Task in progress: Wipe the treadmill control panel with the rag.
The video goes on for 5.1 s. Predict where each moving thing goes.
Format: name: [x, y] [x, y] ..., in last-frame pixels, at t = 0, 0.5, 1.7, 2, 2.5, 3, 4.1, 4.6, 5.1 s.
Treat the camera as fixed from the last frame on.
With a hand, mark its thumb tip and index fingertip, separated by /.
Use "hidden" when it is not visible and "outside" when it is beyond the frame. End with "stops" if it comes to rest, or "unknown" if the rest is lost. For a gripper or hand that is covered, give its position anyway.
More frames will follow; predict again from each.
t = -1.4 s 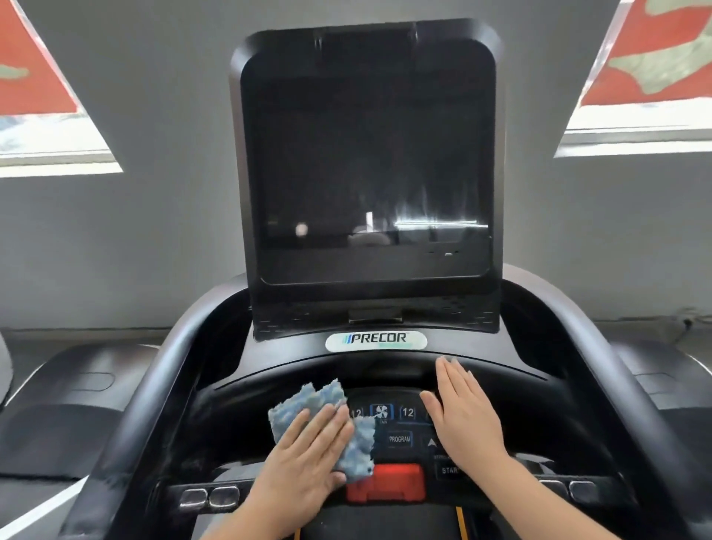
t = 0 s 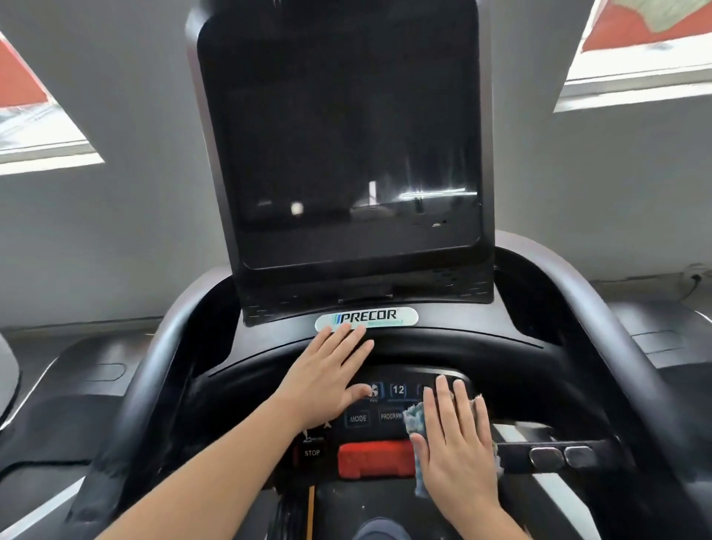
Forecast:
blue zigzag rag: [434, 436] [431, 415] [344, 425] [434, 411] [340, 412] [322, 452] [365, 394] [376, 346] [395, 311]
left hand: [366, 389]/[361, 347] [365, 379]/[360, 350] [284, 380]/[284, 363] [318, 378]/[316, 359] [266, 405]/[257, 377] [268, 445]/[260, 405] [317, 421]/[297, 393] [334, 350]/[327, 344] [335, 300]/[328, 297]
right hand: [418, 429]/[434, 390] [422, 389]/[443, 356] [286, 418]/[287, 373] [419, 380]/[444, 349] [297, 393]/[319, 351] [260, 482]/[261, 435] [328, 365]/[322, 367] [401, 306]/[397, 306] [445, 274]/[449, 267]

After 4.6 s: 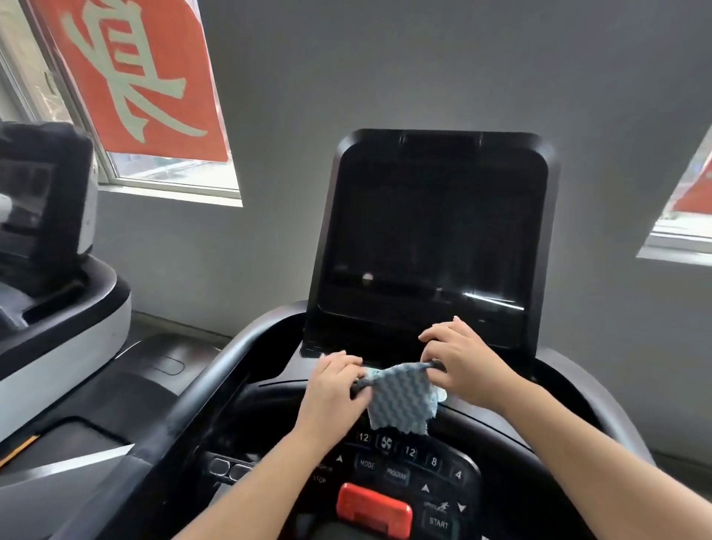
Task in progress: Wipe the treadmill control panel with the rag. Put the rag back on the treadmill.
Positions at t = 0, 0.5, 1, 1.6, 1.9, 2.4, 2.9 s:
blue zigzag rag: [400, 397] [422, 366] [318, 460] outside outside outside outside
left hand: [367, 389]/[363, 382] [380, 344]/[376, 339] [282, 437]/[283, 435] outside outside outside outside
right hand: [430, 370]/[427, 371] [468, 351]/[472, 346] [372, 464]/[374, 458] outside outside outside outside

